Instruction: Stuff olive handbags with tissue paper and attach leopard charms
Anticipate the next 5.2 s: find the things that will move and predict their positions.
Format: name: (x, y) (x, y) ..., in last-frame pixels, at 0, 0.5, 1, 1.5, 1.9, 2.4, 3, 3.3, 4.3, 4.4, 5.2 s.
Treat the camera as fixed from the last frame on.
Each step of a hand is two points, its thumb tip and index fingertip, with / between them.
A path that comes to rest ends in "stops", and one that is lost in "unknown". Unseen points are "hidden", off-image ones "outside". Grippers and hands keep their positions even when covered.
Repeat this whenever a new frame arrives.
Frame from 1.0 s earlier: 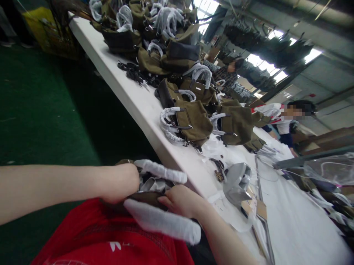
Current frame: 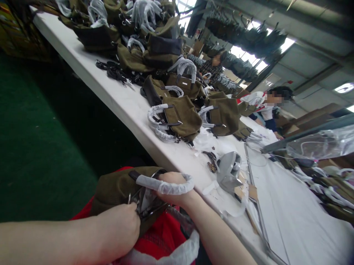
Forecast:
olive handbag with white-wrapped handles: (133, 197) (138, 180) (121, 183) (108, 185) (100, 186) (110, 188) (134, 170) (129, 177) (129, 172) (136, 171) (145, 175)
left hand: (130, 232)/(128, 231) (122, 198)/(122, 195) (132, 177)/(133, 177) (149, 177)/(145, 180) (144, 181)/(141, 182) (134, 168)/(134, 168) (133, 143)/(128, 149) unknown
right hand: (153, 189)/(154, 188) (168, 175)/(166, 173) (162, 180)/(164, 175) (153, 176)/(152, 176) (150, 174)/(151, 176) (156, 166)/(157, 169) (168, 173)/(169, 177) (165, 176)/(166, 180) (176, 177)/(176, 181) (181, 177)/(181, 181) (175, 182)/(176, 176)

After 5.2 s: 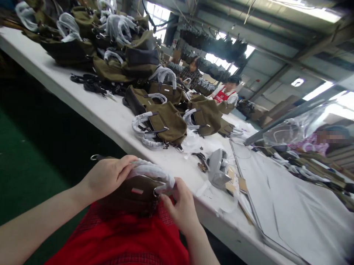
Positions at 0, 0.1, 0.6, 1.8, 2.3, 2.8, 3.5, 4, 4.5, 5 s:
olive handbag with white-wrapped handles: (133, 190) (135, 192) (139, 195) hidden hidden hidden (122, 210) (114, 216) (111, 219) (108, 218)
white serrated plastic tie strip: hidden hidden hidden hidden hidden (220, 164) (151, 184) (138, 195) (139, 190) (135, 187)
left hand: (134, 167)/(139, 162) (140, 173)/(144, 167) (148, 180)/(145, 177) unknown
right hand: (165, 192)/(165, 185) (166, 187)/(163, 189) (170, 179)/(171, 179) (189, 174)/(187, 172) (188, 158)/(187, 155) (227, 162)/(223, 163) (164, 200)/(163, 203) (147, 203)/(140, 203) (146, 175)/(145, 178) (141, 180)/(140, 182)

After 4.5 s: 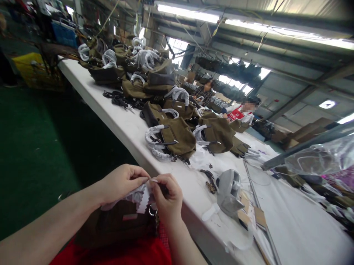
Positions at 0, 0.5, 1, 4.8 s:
white serrated plastic tie strip: (144, 197) (142, 193) (148, 189) (180, 163)
left hand: (151, 180)/(151, 184) (151, 173)/(154, 169) (150, 181)/(146, 191) unknown
right hand: (153, 184)/(151, 186) (147, 187)/(146, 189) (152, 181)/(154, 187) (236, 212)/(233, 210)

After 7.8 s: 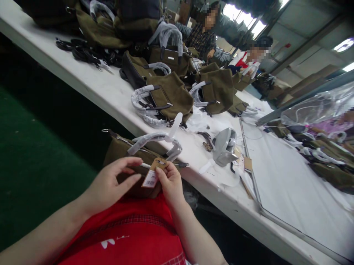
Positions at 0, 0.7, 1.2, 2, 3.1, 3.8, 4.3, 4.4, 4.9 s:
olive handbag with white-wrapped handles: (136, 163) (136, 163) (136, 163) (129, 166) (119, 158) (117, 156) (115, 154) (115, 155) (114, 159)
brown cardboard hang tag with barcode: (153, 174) (157, 172) (153, 225) (130, 177) (125, 173) (117, 168) (115, 167) (116, 168) (117, 172)
left hand: (137, 175)/(139, 161) (139, 184)/(140, 199) (128, 171)/(133, 178) (123, 146)/(122, 149) (114, 140)/(118, 144) (116, 145)/(124, 146) (116, 145)/(123, 147) (117, 146)/(122, 150) (119, 148)/(122, 154)
right hand: (156, 168)/(158, 164) (168, 162)/(165, 160) (153, 195)/(141, 201) (135, 160)/(130, 158) (126, 147)/(123, 147) (125, 149)/(122, 151) (122, 146)/(122, 153) stops

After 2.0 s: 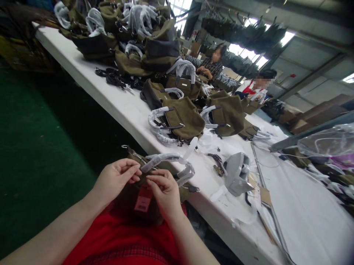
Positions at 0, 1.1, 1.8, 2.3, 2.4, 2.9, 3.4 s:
olive handbag with white-wrapped handles: (147, 188) (137, 178) (135, 174) (133, 172) (133, 173) (131, 177) (131, 179)
brown cardboard hang tag with barcode: (144, 199) (138, 190) (128, 181) (126, 179) (126, 179) (127, 185) (127, 187)
left hand: (141, 165)/(138, 167) (133, 158)/(135, 162) (134, 162)/(141, 164) (133, 162)/(139, 165) (134, 163)/(138, 168) (136, 166)/(137, 172) (135, 166)/(137, 172)
right hand: (150, 180)/(145, 178) (141, 165)/(138, 165) (140, 167)/(136, 168) (137, 164)/(137, 170) (138, 164)/(140, 172) (139, 163)/(139, 169) (139, 166)/(136, 169)

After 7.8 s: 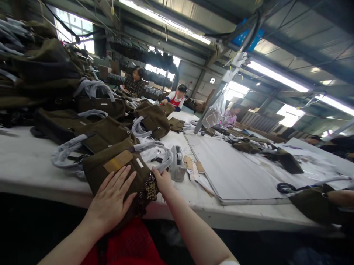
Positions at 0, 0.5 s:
olive handbag with white-wrapped handles: (121, 178) (62, 251)
left hand: (134, 193)/(137, 173) (116, 243)/(122, 211)
right hand: (153, 167)/(151, 169) (117, 191)/(113, 201)

